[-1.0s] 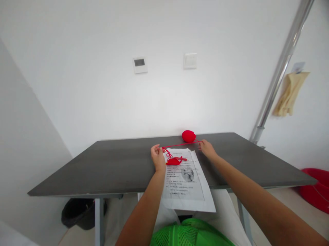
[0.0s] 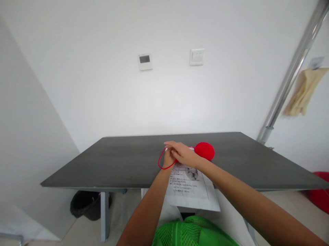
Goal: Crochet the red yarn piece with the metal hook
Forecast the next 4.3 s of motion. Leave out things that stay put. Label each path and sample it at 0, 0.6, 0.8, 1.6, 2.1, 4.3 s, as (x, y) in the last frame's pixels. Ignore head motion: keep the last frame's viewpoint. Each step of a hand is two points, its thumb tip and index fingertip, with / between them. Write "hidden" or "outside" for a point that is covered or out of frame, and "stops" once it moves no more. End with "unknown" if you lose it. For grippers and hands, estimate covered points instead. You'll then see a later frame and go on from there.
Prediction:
red yarn ball: (204, 152) (197, 150) (203, 142) (213, 146) (173, 136) (173, 136)
left hand: (169, 145)/(174, 147) (159, 143)/(164, 145) (155, 144)/(160, 146) (151, 149)/(155, 147) (162, 141)/(166, 142) (168, 153)/(174, 148)
right hand: (173, 152)/(163, 145) (197, 154)/(196, 143) (206, 146)/(203, 135) (212, 142)/(213, 136) (188, 156)/(183, 153) (179, 157)/(179, 158)

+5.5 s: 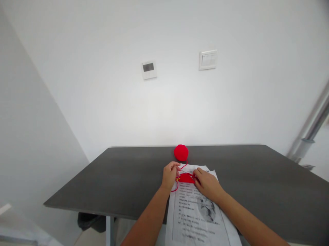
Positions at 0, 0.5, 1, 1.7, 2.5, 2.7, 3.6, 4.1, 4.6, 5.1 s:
red crocheted piece: (186, 178) (184, 176) (186, 176) (186, 176) (187, 179) (187, 178) (183, 173) (194, 166) (198, 162) (198, 166)
red-handled metal crochet hook: (194, 176) (192, 173) (194, 175) (194, 172) (195, 171) (196, 170) (192, 163) (204, 154) (207, 155) (204, 156)
left hand: (175, 168)/(180, 165) (176, 168)/(181, 164) (176, 168)/(180, 163) (182, 172)/(183, 164) (186, 171)/(185, 172) (187, 173)/(185, 171) (183, 166)/(181, 167) (194, 158)/(190, 160) (187, 150)/(192, 156) (187, 150)/(190, 153)
right hand: (196, 177)/(194, 177) (193, 174)/(192, 175) (194, 174)/(194, 175) (195, 172)/(195, 173) (196, 172)/(195, 173) (195, 170)/(196, 173) (198, 170)/(196, 166) (192, 156)/(188, 155) (197, 153)/(195, 154) (195, 153)/(192, 157)

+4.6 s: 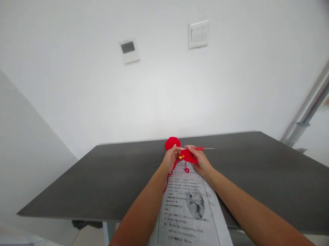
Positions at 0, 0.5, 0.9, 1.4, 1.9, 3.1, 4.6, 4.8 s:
red yarn ball: (173, 143) (173, 143) (173, 143) (173, 143) (173, 143) (168, 149) (183, 144) (183, 144)
red crocheted piece: (188, 156) (188, 161) (193, 157) (211, 147) (192, 159) stops
red-handled metal crochet hook: (197, 149) (195, 150) (199, 148) (224, 145) (198, 147) stops
left hand: (177, 144)/(183, 150) (176, 144)/(181, 147) (159, 141)/(165, 140) (158, 142)/(158, 139) (174, 147)/(174, 148) (164, 142)/(160, 140) (172, 146)/(174, 153) (171, 145)/(171, 146)
right hand: (187, 147)/(186, 148) (186, 147)/(183, 151) (192, 143)/(190, 147) (215, 137)/(212, 139) (188, 145)/(186, 151) (190, 144)/(188, 150) stops

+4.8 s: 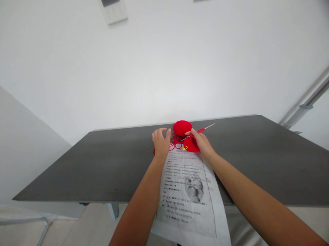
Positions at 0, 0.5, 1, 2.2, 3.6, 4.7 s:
red crocheted piece: (191, 145) (190, 148) (190, 143) (184, 145) (181, 143) (180, 145)
red-handled metal crochet hook: (199, 131) (198, 131) (202, 131) (194, 136) (200, 137) (201, 137)
left hand: (169, 130)/(169, 132) (178, 130)/(186, 138) unknown
right hand: (191, 128)/(186, 134) (189, 130)/(181, 137) (193, 128)/(186, 132) (184, 134)/(179, 137) (187, 133)/(185, 137) (186, 136)/(185, 137)

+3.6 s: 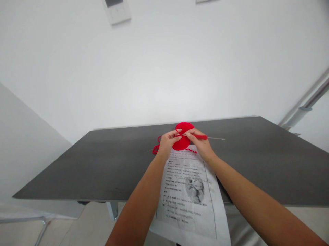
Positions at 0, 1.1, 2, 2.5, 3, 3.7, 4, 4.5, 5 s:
red-handled metal crochet hook: (200, 137) (201, 137) (201, 137) (201, 139) (197, 141) (192, 144) (191, 145) (192, 144) (194, 144)
left hand: (183, 138)/(181, 130) (182, 139)/(181, 131) (181, 141)/(182, 134) (180, 140)/(181, 133) (177, 140)/(181, 134) (175, 141)/(180, 136) (176, 140)/(181, 137) (179, 139)/(181, 135) (181, 137)/(182, 135)
right hand: (187, 133)/(185, 137) (187, 136)/(185, 137) (186, 138)/(185, 140) (186, 138)/(184, 140) (185, 140)/(183, 142) (183, 142)/(182, 145) (183, 142)/(182, 145) (182, 141)/(181, 142) (183, 140)/(179, 140)

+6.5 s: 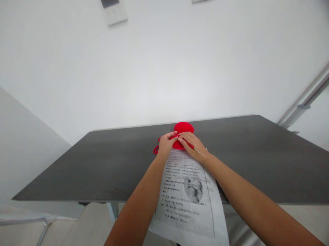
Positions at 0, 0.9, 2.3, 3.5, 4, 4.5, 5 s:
red-handled metal crochet hook: (189, 145) (190, 142) (194, 140) (201, 133) (197, 133) (197, 135) (196, 136)
left hand: (179, 137)/(179, 133) (176, 138)/(177, 133) (175, 138)/(175, 133) (183, 144)/(184, 139) (182, 143)/(183, 137) (180, 140)/(182, 134) (180, 142)/(182, 138)
right hand: (180, 140)/(176, 141) (180, 139)/(178, 140) (181, 137)/(179, 139) (191, 127)/(186, 140) (195, 123)/(189, 137) (191, 126)/(187, 137) (190, 129)/(189, 137)

